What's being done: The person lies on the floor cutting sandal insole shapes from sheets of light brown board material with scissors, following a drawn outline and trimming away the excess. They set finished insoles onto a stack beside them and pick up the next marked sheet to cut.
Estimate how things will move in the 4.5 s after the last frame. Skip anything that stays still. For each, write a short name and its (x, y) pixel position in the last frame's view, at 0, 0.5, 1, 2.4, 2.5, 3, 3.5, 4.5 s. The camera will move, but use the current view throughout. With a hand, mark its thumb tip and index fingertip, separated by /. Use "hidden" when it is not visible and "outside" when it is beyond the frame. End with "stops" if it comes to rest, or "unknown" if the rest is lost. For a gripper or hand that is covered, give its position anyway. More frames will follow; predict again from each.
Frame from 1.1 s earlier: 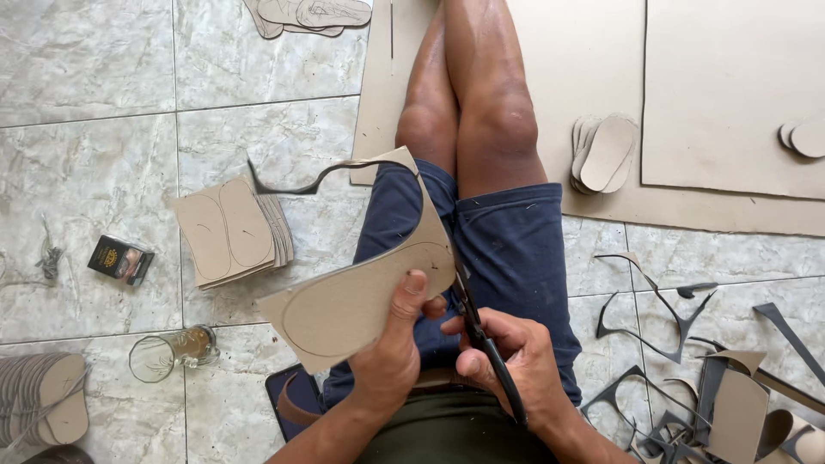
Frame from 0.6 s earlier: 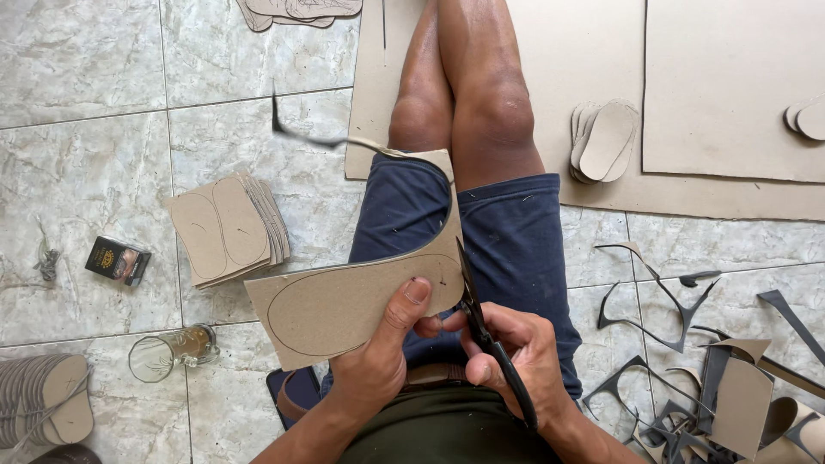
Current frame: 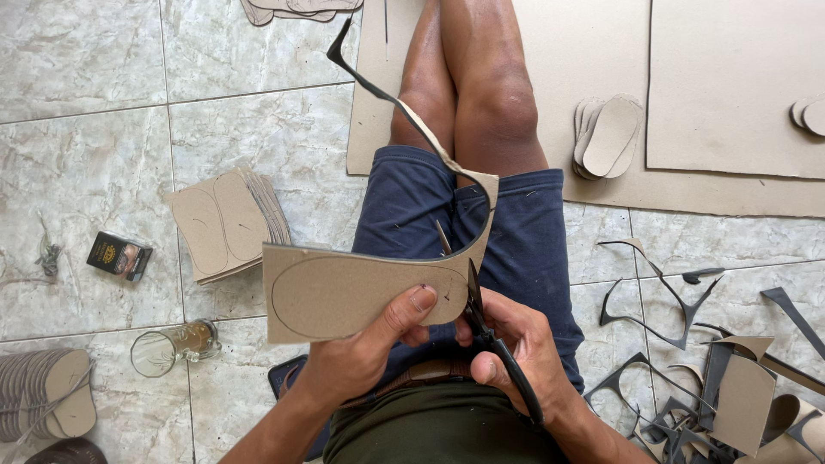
black scissors: (486, 338) (483, 342) (479, 348) (514, 377) (521, 385) (506, 360) (491, 348) (485, 350)
light brown insole board piece: (367, 295) (358, 272) (358, 263) (423, 301) (438, 314) (448, 344) (435, 363) (396, 374)
left hand: (421, 295)/(428, 294) (412, 294)/(416, 296) (407, 300)/(402, 302) (405, 282)/(425, 280) (410, 289)/(429, 286) (426, 308)/(446, 316) (424, 316)/(445, 319) (416, 328)/(433, 331)
right hand: (490, 375)/(451, 312) (477, 377)/(446, 329) (475, 391)/(449, 346) (462, 364)/(468, 352) (466, 367)/(466, 346) (468, 370)/(463, 338) (470, 367)/(459, 335) (462, 377)/(461, 357)

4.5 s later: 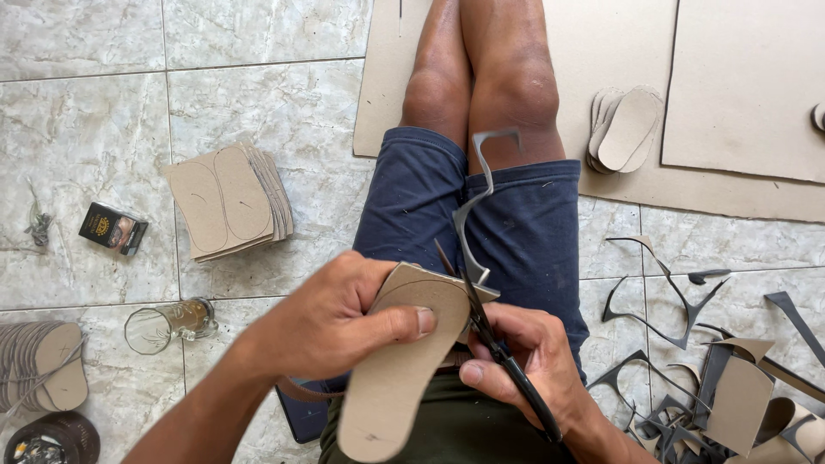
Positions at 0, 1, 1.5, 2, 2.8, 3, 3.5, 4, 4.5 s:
black scissors: (490, 342) (492, 339) (490, 339) (487, 344) (486, 348) (487, 349) (529, 320) (525, 284) (549, 283)
light brown insole board piece: (401, 363) (376, 306) (369, 295) (365, 288) (372, 291) (372, 292) (431, 317) (479, 268) (472, 260)
left hand: (424, 318)/(440, 321) (413, 294)/(425, 299) (411, 299)/(420, 294) (407, 305)/(412, 301) (401, 317)/(396, 315) (399, 316)/(395, 312) (453, 340)/(464, 318) (461, 300)/(472, 268) (453, 282)/(469, 249)
right hand: (465, 368)/(464, 348) (485, 373)/(457, 322) (488, 379)/(457, 333) (481, 389)/(461, 352) (485, 407)/(487, 377) (486, 409)/(495, 380) (486, 363)/(485, 334) (508, 292)/(485, 302) (508, 304)/(488, 284)

